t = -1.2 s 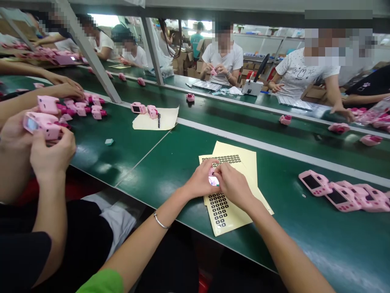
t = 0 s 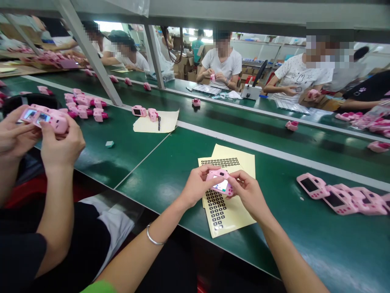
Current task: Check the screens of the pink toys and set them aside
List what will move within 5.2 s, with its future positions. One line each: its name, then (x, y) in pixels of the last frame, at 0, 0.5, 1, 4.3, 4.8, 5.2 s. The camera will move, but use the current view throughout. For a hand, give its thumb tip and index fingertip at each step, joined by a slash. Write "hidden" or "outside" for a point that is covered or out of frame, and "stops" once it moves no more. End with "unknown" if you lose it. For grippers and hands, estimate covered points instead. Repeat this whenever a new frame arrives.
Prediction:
pink toy camera: (219, 182) (220, 198) (282, 178) hidden hidden hidden
left hand: (226, 180)/(221, 170) (226, 190)/(225, 183) (206, 186)/(211, 183) unknown
right hand: (228, 178)/(226, 181) (228, 200)/(229, 195) (276, 178)/(290, 170) unknown

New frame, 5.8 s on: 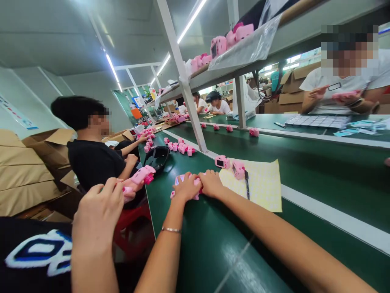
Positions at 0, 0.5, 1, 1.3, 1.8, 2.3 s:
pink toy camera: (181, 181) (250, 256) (287, 289) stops
left hand: (202, 181)/(199, 179) outside/(296, 260) outside outside unknown
right hand: (202, 188)/(201, 179) outside/(307, 277) unknown

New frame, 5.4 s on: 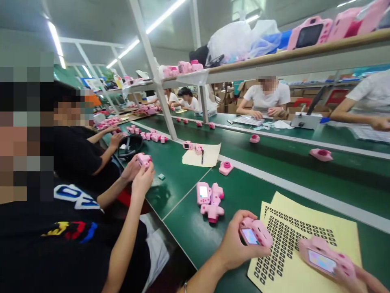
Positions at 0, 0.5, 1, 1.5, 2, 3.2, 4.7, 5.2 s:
pink toy camera: hidden hidden (332, 267) (333, 268) (336, 276) (342, 282) stops
pink toy camera: (256, 233) (246, 240) (254, 230) (252, 232) (246, 239) (221, 256) (240, 275) hidden
small teal and white eraser: (161, 177) (161, 177) (161, 177) (161, 177) (161, 177) (260, 199) (278, 252) (285, 262)
left hand: (272, 259)/(255, 221) (260, 253)/(250, 224) (250, 236)/(247, 216) (248, 240)/(245, 215) (248, 250)/(244, 220) (214, 225)/(245, 250) outside/(233, 235) unknown

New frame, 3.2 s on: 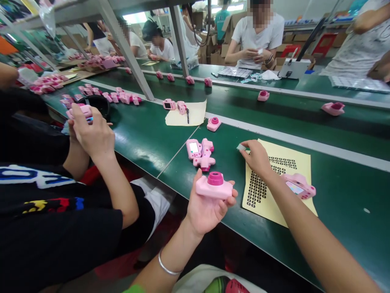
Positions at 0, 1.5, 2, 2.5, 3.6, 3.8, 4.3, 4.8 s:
pink toy camera: (214, 186) (231, 192) hidden hidden (166, 136) stops
pink toy camera: (205, 162) (205, 162) (205, 162) (205, 162) (235, 189) (238, 193) (243, 199) (246, 204)
small teal and white eraser: (241, 148) (258, 181) (262, 185) (268, 191) (274, 195) (271, 196) (258, 195) (257, 198)
left hand: (202, 171)/(231, 183) (248, 210)/(221, 173) unknown
right hand: (241, 149)/(239, 147) (261, 189)/(260, 180) (265, 194)/(264, 185) (270, 201)/(270, 191) (277, 203)/(274, 191) (274, 204)/(271, 191) (260, 201)/(258, 193) (260, 205)/(257, 195)

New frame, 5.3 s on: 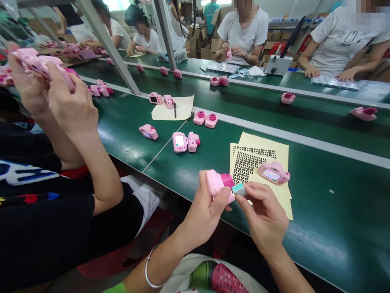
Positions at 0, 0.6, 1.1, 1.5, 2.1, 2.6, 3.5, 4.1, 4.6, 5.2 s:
pink toy camera: (220, 186) (220, 193) (143, 143) (139, 122) stops
pink toy camera: (193, 142) (193, 142) (193, 142) (193, 142) (207, 165) (225, 190) (161, 146) (141, 133) stops
pink toy camera: (180, 142) (180, 142) (180, 142) (180, 142) (180, 142) (180, 142) (180, 142) (180, 142) (190, 158) (212, 176)
small teal and white eraser: (239, 190) (240, 190) (244, 185) (249, 186) (253, 187) (254, 189) (247, 189) (247, 191) stops
left hand: (227, 188)/(221, 183) (229, 207)/(225, 181) (153, 148)/(144, 137) (179, 144)/(171, 121) (195, 152)/(223, 164) (224, 209)/(227, 171) unknown
right hand: (239, 200)/(242, 191) (240, 198)/(242, 188) (243, 190)/(245, 183) (247, 191)/(249, 184) (253, 193)/(254, 185) (254, 195)/(255, 186) (246, 197)/(250, 188) unknown

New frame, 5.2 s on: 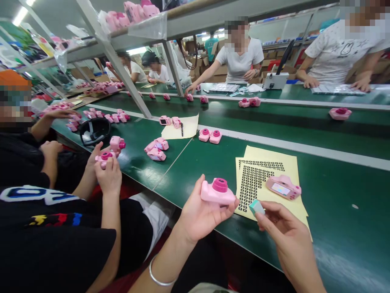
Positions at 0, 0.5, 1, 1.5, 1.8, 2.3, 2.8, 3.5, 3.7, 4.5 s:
pink toy camera: (283, 187) (283, 187) (283, 187) (283, 187) (283, 187) (283, 187) (293, 182) (242, 184) (243, 184) (244, 196)
pink toy camera: (218, 192) (223, 192) (222, 196) (216, 190) (168, 168) (164, 161) (161, 153) stops
small teal and white eraser: (257, 208) (257, 208) (258, 206) (255, 205) (260, 210) (270, 209) (336, 211) (289, 206) stops
left hand: (207, 175)/(227, 186) (212, 176)/(228, 182) (230, 218)/(207, 203) (222, 205)/(208, 202) (179, 166)/(154, 164) unknown
right hand: (256, 215)/(258, 206) (258, 215)/(259, 205) (258, 214)/(260, 204) (255, 212)/(257, 203) (259, 218)/(263, 209) (271, 218)/(273, 208) (335, 217)/(339, 211) (289, 212)/(293, 204) stops

